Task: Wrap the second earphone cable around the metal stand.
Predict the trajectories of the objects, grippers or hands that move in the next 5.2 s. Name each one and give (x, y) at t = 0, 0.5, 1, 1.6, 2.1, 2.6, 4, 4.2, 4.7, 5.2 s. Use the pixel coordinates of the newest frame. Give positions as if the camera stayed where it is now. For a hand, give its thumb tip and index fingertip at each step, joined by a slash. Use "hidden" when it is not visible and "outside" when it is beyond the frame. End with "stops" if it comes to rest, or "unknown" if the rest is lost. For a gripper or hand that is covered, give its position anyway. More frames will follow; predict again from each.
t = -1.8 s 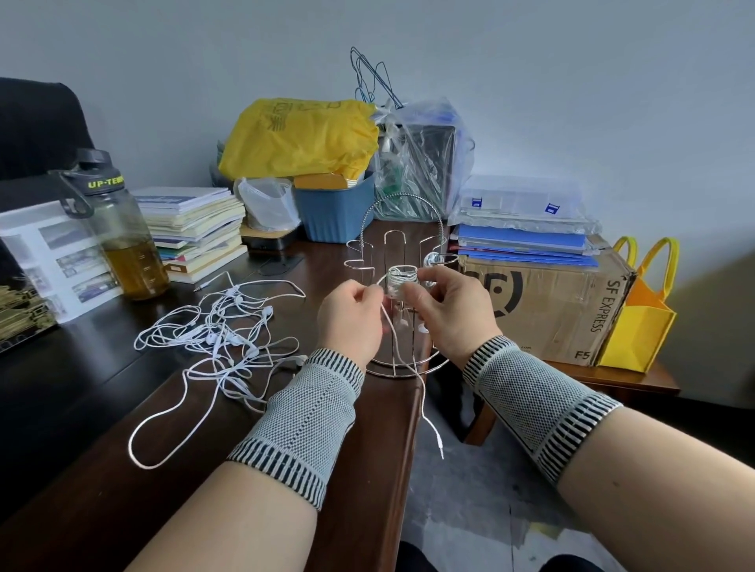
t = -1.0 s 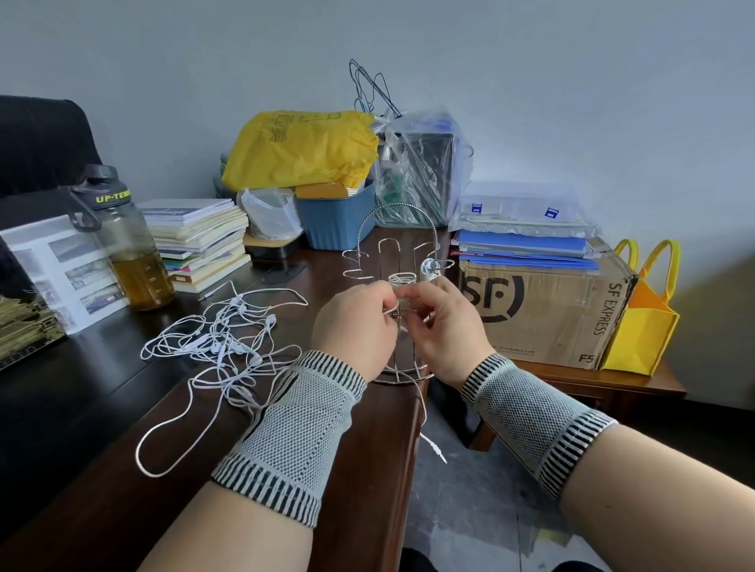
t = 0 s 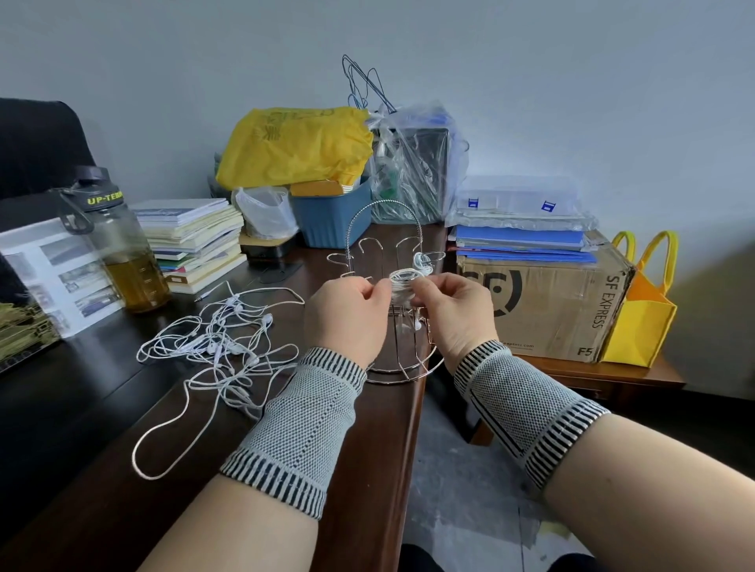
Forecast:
left hand: (382, 273)/(380, 309) (374, 277)/(387, 310) (375, 287)/(395, 312) (374, 297)/(397, 312) (403, 310)/(393, 338) (404, 312)/(407, 328) (368, 268)/(377, 274) (363, 265)/(371, 271) (398, 272)/(410, 274) (379, 277)/(374, 288)
right hand: (413, 277)/(411, 295) (413, 281)/(417, 286) (415, 277)/(416, 278) (416, 280)/(416, 284) (409, 293)/(409, 303) (406, 297)/(408, 315) (424, 274)/(418, 295) (421, 264)/(418, 293) (426, 267)/(422, 294) (419, 268)/(421, 295)

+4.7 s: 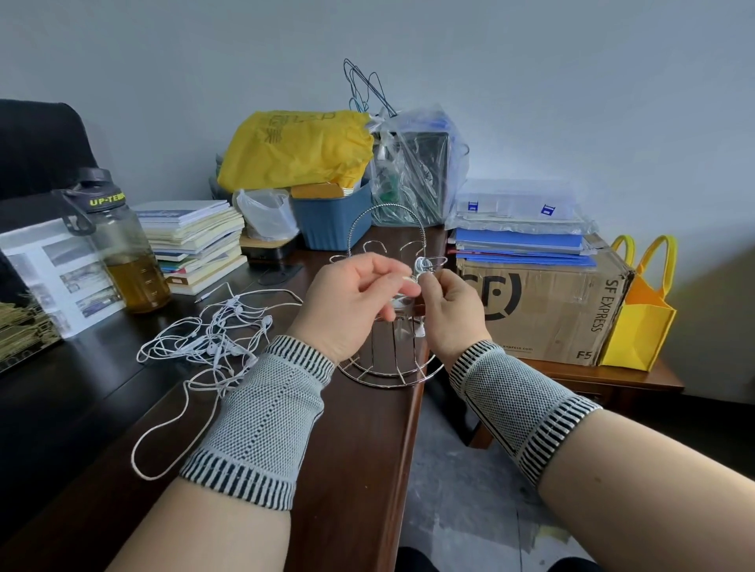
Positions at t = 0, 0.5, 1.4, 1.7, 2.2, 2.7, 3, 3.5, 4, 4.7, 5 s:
white wired earphones: (402, 300) (401, 290) (394, 289) stops
left hand: (397, 275)/(408, 277) (378, 279)/(373, 291) (363, 298)/(363, 321) (365, 301)/(366, 321) (366, 301)/(368, 320) (369, 302)/(369, 321) (367, 308)/(367, 328) (367, 310)/(371, 330) (366, 300)/(368, 321) (371, 295)/(370, 314) (377, 302)/(379, 318)
right hand: (425, 270)/(421, 297) (418, 271)/(420, 298) (416, 284)/(411, 295) (409, 263)/(409, 304) (414, 276)/(412, 300) (410, 274)/(412, 294) (414, 285)/(410, 290) (409, 283)/(402, 273) (404, 286)/(401, 280) (399, 306)/(402, 306) (375, 312)/(374, 299)

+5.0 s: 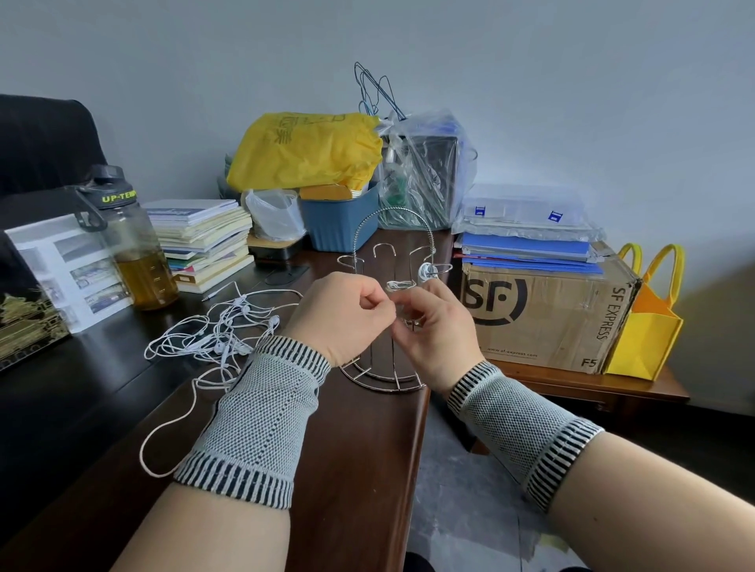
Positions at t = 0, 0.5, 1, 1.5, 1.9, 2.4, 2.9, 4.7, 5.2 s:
white wired earphones: (400, 290) (424, 290) (416, 298) (408, 296) (399, 303) (400, 302) (404, 305) (408, 318) (394, 335)
left hand: (387, 304)/(389, 321) (384, 307)/(390, 326) (394, 309)/(407, 294) (405, 299)/(408, 296) (393, 299)/(391, 299) (401, 304)/(398, 304) (402, 302)/(392, 293) (409, 306)/(397, 311) (409, 325)/(406, 315)
right hand: (384, 314)/(384, 302) (418, 299)/(422, 303) (424, 289)/(427, 300) (420, 287)/(418, 301) (455, 288)/(457, 293) (410, 252)/(411, 258) (378, 281)/(382, 283) unknown

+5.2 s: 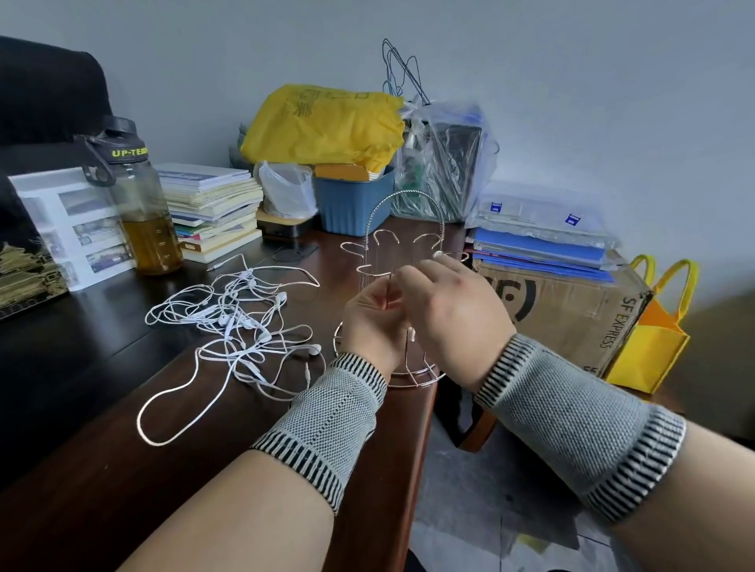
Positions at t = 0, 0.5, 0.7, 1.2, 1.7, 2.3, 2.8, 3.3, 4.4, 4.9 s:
white wired earphones: (412, 321) (427, 284) (429, 285) (431, 284) (434, 284) (437, 282) (437, 285) stops
left hand: (426, 313)/(427, 302) (418, 284)/(421, 278) (416, 287)/(421, 278) (411, 292)/(417, 281) (411, 298)/(420, 280) (417, 292)/(422, 280) (412, 293)/(431, 269) (405, 294)/(432, 277) (419, 303)/(434, 280) (422, 300)/(427, 279)
right hand: (418, 308)/(410, 297) (422, 293)/(432, 300) (422, 299)/(428, 310) (414, 297)/(418, 299) (410, 304)/(417, 310) (426, 290)/(430, 289) (418, 294)/(420, 293) (409, 296)/(410, 296) (434, 295)/(442, 278) (434, 297)/(439, 281)

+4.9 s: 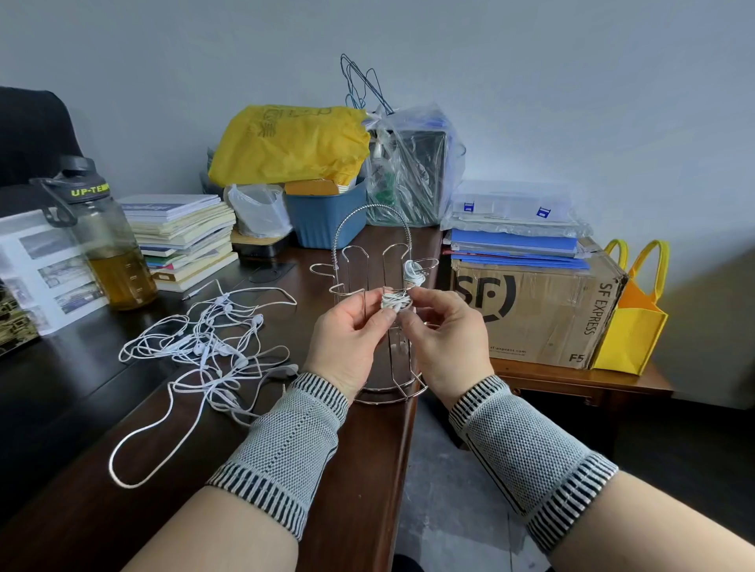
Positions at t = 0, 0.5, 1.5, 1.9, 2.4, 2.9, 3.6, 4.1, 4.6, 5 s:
metal wire stand: (375, 307) (376, 306) (378, 306) (384, 304) (384, 304) (384, 304) (384, 304) (378, 291) (371, 282) (367, 280)
white wired earphones: (395, 302) (393, 302) (391, 307) (390, 266) stops
left hand: (390, 310)/(393, 289) (391, 311)/(392, 295) (380, 313)/(385, 313) (358, 285)/(365, 320) (390, 277)/(388, 331) (391, 275)/(388, 307) (353, 313)/(367, 324) (357, 361)/(367, 347) (342, 354)/(357, 337) (345, 356)/(348, 329)
right hand: (402, 306)/(406, 289) (404, 308)/(404, 295) (419, 303)/(408, 307) (419, 269)/(405, 318) (404, 268)/(401, 326) (400, 271)/(405, 305) (424, 319)/(416, 336) (383, 366)/(389, 352) (369, 350)/(374, 358) (368, 355)/(381, 344)

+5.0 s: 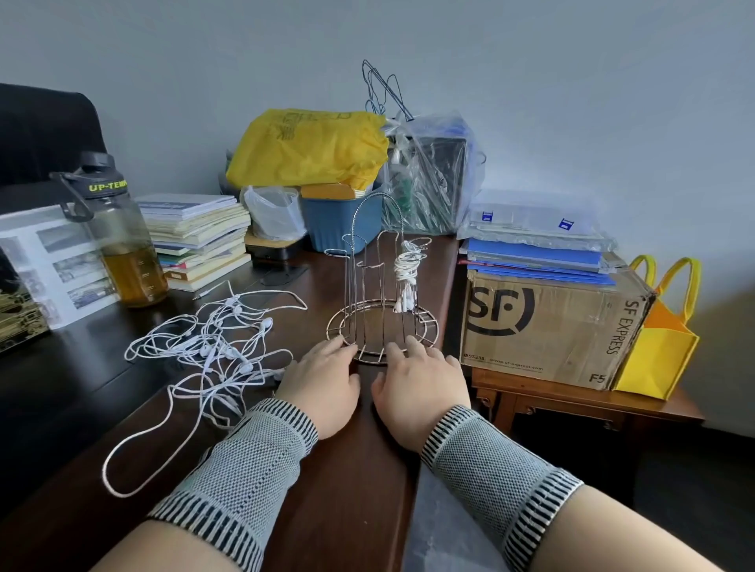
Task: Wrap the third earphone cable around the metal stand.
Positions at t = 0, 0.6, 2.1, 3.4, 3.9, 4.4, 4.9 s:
white wired earphones: (212, 377) (212, 377) (247, 381) (260, 393) (262, 395) (265, 383) (264, 384)
left hand: (355, 366)/(359, 337) (355, 366)/(373, 353) (275, 314)/(284, 311) (274, 321)/(287, 318) (283, 335)/(308, 304) (254, 324)/(265, 308) (282, 344)/(281, 325)
right hand: (379, 367)/(393, 355) (383, 365)/(398, 370) (303, 334)/(295, 319) (295, 333)/(299, 332) (294, 332)/(290, 349) (327, 331)/(319, 339) (359, 331)/(347, 327)

